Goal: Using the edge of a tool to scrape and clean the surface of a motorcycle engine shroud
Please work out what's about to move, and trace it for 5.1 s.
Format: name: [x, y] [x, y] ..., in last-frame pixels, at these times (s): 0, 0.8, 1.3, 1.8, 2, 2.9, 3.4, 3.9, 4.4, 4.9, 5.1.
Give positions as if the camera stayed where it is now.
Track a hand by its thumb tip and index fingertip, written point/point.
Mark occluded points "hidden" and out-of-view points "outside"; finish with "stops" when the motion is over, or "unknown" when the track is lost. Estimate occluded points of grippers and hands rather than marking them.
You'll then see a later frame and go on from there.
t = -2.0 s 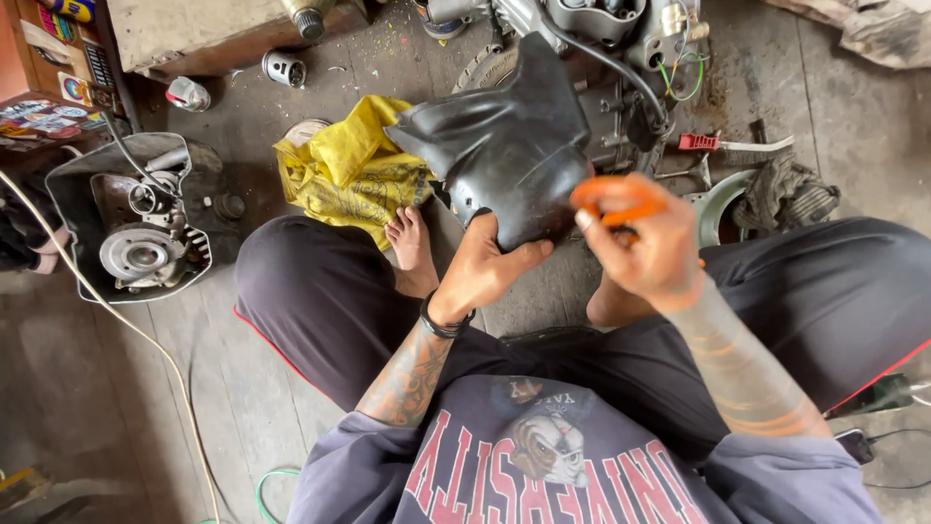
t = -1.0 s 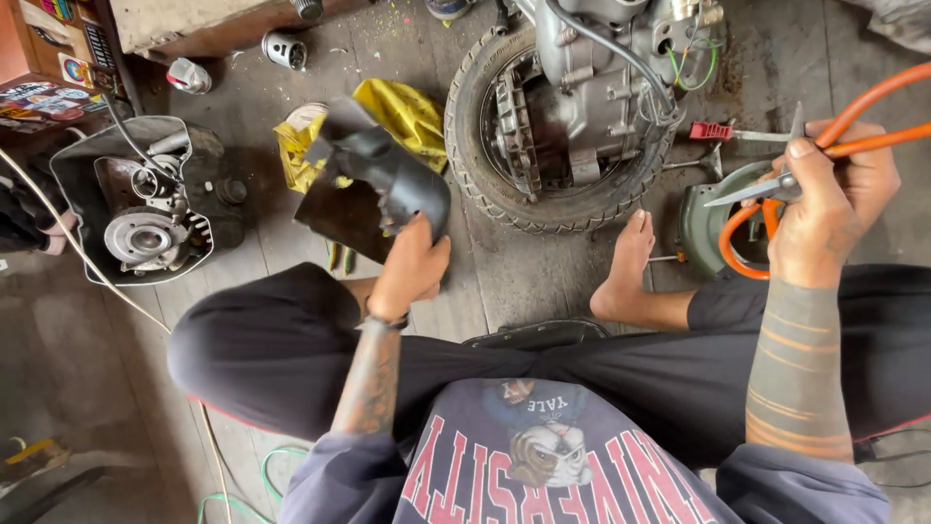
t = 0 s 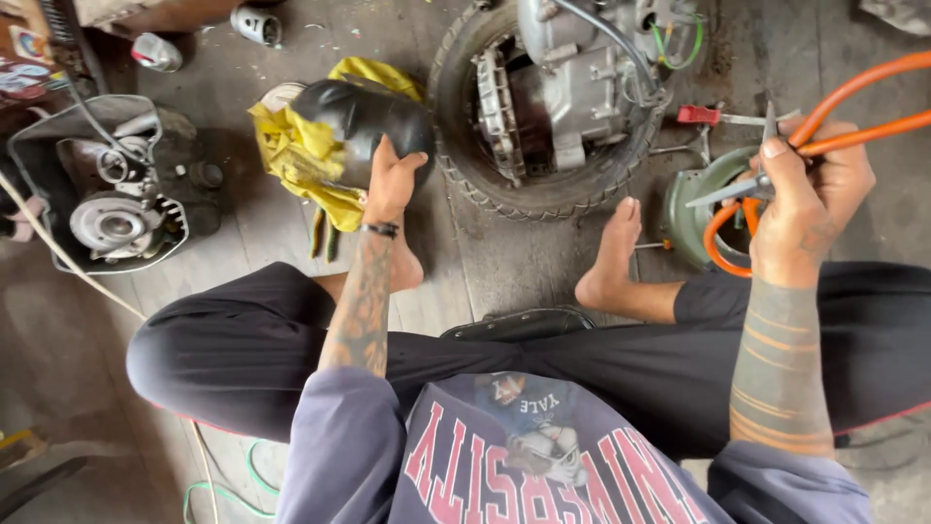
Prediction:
black plastic engine shroud: [364, 131] [483, 145] [478, 175] [346, 139] [367, 147] [390, 143] [417, 158] [458, 127] [429, 166] [430, 162] [437, 169]
orange-handled scissors: [767, 180] [557, 212] [563, 245] [576, 262] [531, 269] [469, 277] stops
dirty gray rag: [800, 197] [800, 197] [800, 197] [800, 197] [800, 197] [811, 187] [716, 207] [315, 217] [402, 192] outside hidden
left hand: [416, 161]/[413, 140] [494, 253]/[486, 197] [484, 253]/[476, 190] [357, 221]/[318, 158] [370, 221]/[342, 154] [403, 221]/[390, 158] [446, 228]/[419, 167] [463, 216]/[466, 195] [427, 227]/[420, 186] [442, 224]/[452, 182] [459, 231]/[448, 175]
right hand: [773, 150]/[783, 133] [586, 174]/[595, 175] [625, 163]/[635, 160] [544, 266]/[544, 253] [505, 263]/[497, 258] [867, 223]/[866, 222] [890, 212]/[805, 189] [481, 240]/[481, 220] [458, 230]/[449, 229] outside [549, 175]/[547, 174]

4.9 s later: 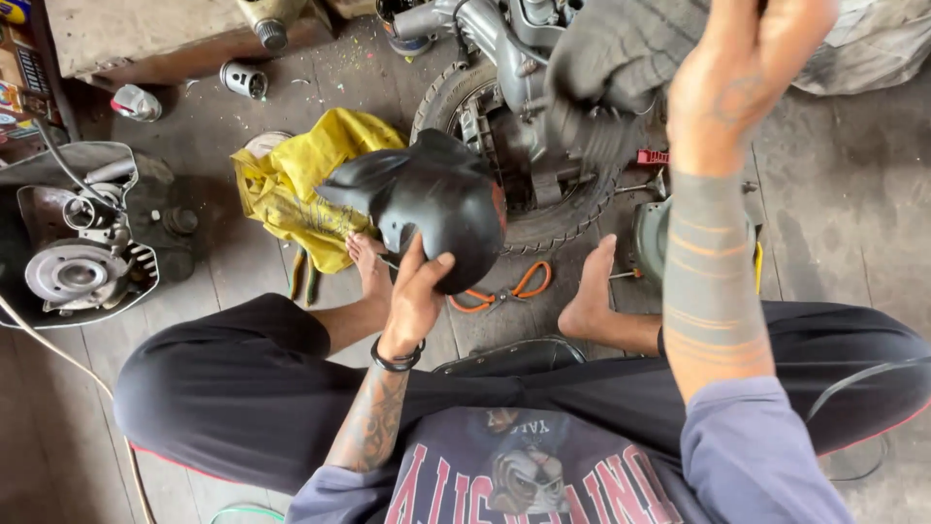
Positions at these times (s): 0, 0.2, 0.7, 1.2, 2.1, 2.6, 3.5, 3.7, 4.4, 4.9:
black plastic engine shroud: [429, 204] [435, 210] [416, 200] [416, 180] [415, 186] [410, 202] [417, 208] [432, 217] [382, 207] [410, 206]
orange-handled scissors: [503, 295] [503, 295] [503, 295] [503, 295] [503, 295] [503, 295] [503, 295] [503, 295] [507, 293] [495, 313]
dirty gray rag: [611, 65] [511, 190] [414, 275] [486, 232] [529, 224] [375, 274] [530, 269] [698, 248] [670, 264] [670, 264]
left hand: [442, 261]/[449, 222] [457, 268]/[445, 216] [457, 298]/[460, 250] [452, 296]/[463, 270] [419, 294]/[403, 241] [417, 287]/[399, 223] [396, 249]/[397, 211] [411, 265]/[401, 215] [419, 254]/[380, 202] [445, 258]/[415, 198]
right hand: outside [545, 214]/[543, 212] [511, 239]/[493, 242] [563, 219]/[551, 213] [529, 230]/[511, 208] [473, 257]/[455, 257] [630, 241]/[611, 227] [761, 214]/[754, 193] [543, 290]/[530, 278] [528, 312]/[526, 301]

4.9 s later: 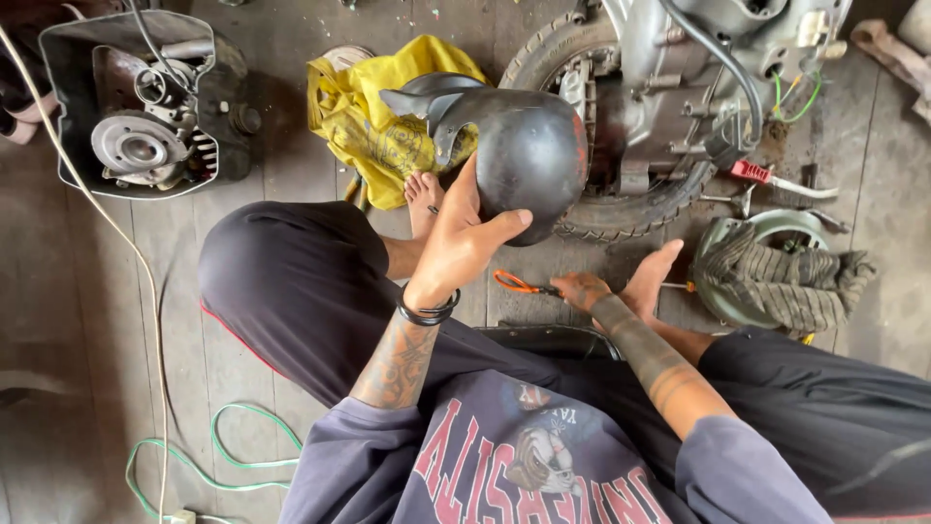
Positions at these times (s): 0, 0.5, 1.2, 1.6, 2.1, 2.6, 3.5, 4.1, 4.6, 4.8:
black plastic engine shroud: [506, 153] [503, 120] [606, 98] [598, 104] [620, 97] [617, 102] [611, 109] stops
orange-handled scissors: [547, 288] hidden [772, 170] [738, 154] [708, 181] [707, 181] [706, 181] [700, 177] [701, 175] [735, 166]
left hand: [528, 218]/[513, 145] [524, 197]/[494, 112] [612, 188]/[614, 114] [598, 191]/[603, 130] [604, 196]/[613, 154] [596, 196]/[612, 145] [595, 193]/[598, 155] [592, 197]/[604, 150] [588, 181]/[603, 122] [597, 176]/[610, 135]
right hand: [559, 296]/[559, 285] [696, 253]/[689, 237] [675, 213]/[692, 189] [665, 211]/[681, 193] [661, 212]/[672, 203] [663, 212]/[667, 205] [660, 205]/[669, 210] [659, 207]/[662, 204] [651, 211]/[662, 199] [665, 198]/[682, 190]

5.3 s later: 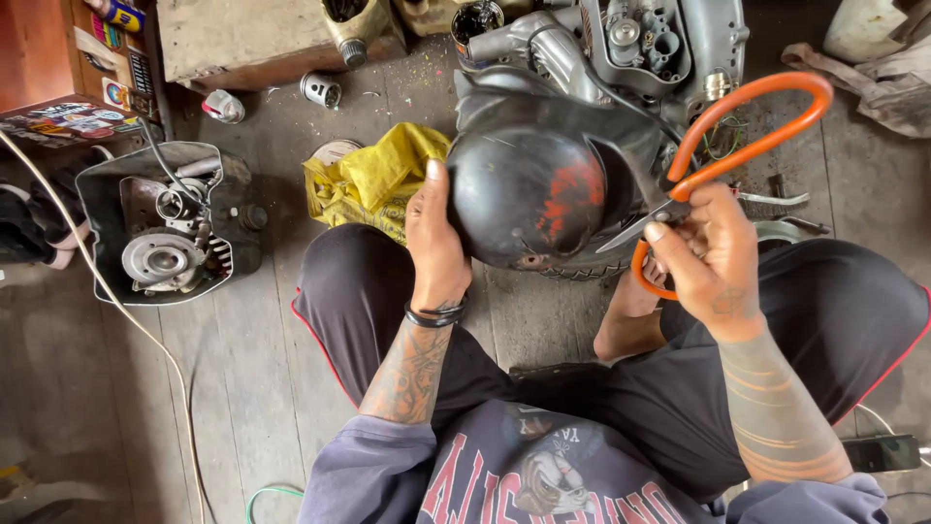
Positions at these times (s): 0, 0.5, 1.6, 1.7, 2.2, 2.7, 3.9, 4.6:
black plastic engine shroud: [541, 175] [556, 160] [567, 173] [571, 175] [564, 190] [491, 141] [627, 158] [530, 206]
orange-handled scissors: [666, 208] [667, 192] [724, 159] [718, 158] [679, 174] [684, 183] hidden [658, 198]
left hand: [431, 171]/[466, 181] [427, 159]/[463, 140] [448, 197]/[473, 200] [467, 201]/[488, 219] [565, 269]/[552, 285] [539, 273]/[487, 288] [460, 296]/[428, 194] [498, 286]/[515, 262]
right hand: [657, 234]/[674, 205] [662, 204]/[662, 187] [739, 151]/[736, 151] [734, 146]/[730, 159] [703, 145]/[652, 153] [677, 180]/[655, 179] [686, 186]/[655, 140] [641, 231]/[634, 189]

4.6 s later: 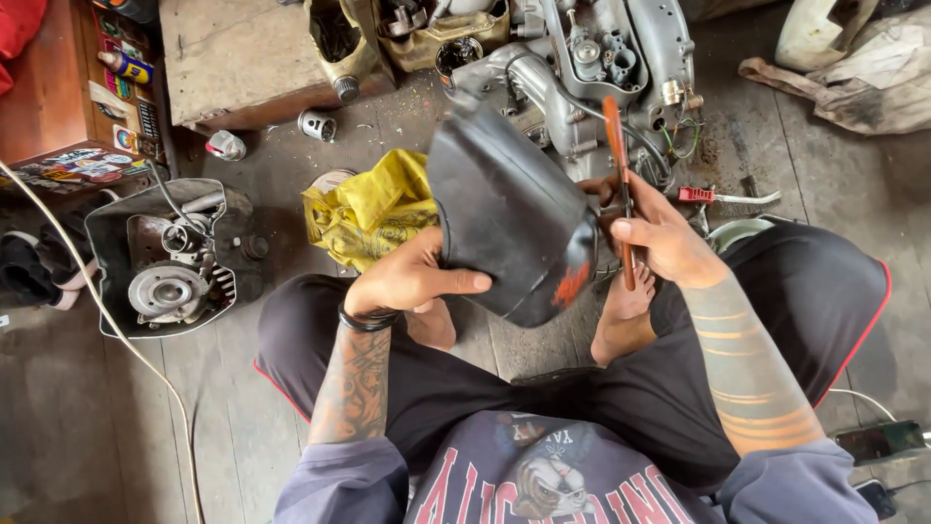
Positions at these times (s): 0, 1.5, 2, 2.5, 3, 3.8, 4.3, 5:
black plastic engine shroud: [509, 211] [493, 197] [489, 192] [484, 190] [480, 193] [495, 206] [549, 313] [592, 225]
orange-handled scissors: [626, 196] [636, 225] [627, 214] [622, 213] [620, 218] [628, 183] [619, 190] [742, 147]
left hand: [484, 286]/[498, 263] [488, 214]/[491, 191] [487, 213]/[489, 190] [482, 213]/[485, 189] [480, 212]/[481, 186] [497, 206]/[494, 191] [545, 312]/[540, 317] [510, 192]/[483, 176]
right hand: [612, 227]/[604, 190] [602, 222]/[606, 225] [603, 218]/[610, 222] [598, 216]/[605, 219] [591, 214]/[601, 217] [624, 176]/[612, 185] [627, 201]/[598, 206] [752, 152]/[719, 162]

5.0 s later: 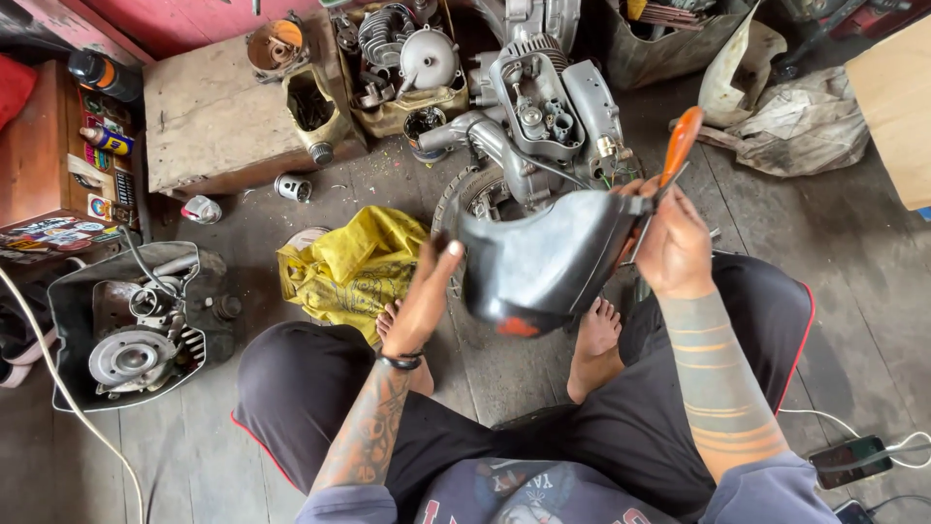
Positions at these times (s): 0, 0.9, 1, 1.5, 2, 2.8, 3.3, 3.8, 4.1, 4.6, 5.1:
black plastic engine shroud: [545, 262] [573, 218] [578, 233] [553, 234] [481, 190] [450, 204] [458, 221] [460, 221] [455, 221] [449, 222] [447, 223]
orange-handled scissors: [662, 186] [706, 166] [707, 164] [710, 168] [598, 251] [564, 276] [559, 279] [555, 275] [545, 285] [535, 293] [529, 295]
left hand: [468, 237]/[446, 225] [480, 288]/[489, 253] [479, 311]/[494, 296] [490, 309]/[504, 283] [448, 289]/[448, 267] [462, 331]/[442, 305] [473, 328]/[458, 318] stops
right hand: [670, 190]/[646, 200] [717, 161]/[683, 141] [718, 163]/[690, 143] [734, 153]/[710, 150] [574, 248]/[577, 247] [545, 270]/[547, 267] [540, 274]/[548, 282] [537, 277]/[548, 284] [532, 275]/[542, 281] [525, 283]/[537, 292] [520, 285]/[533, 295]

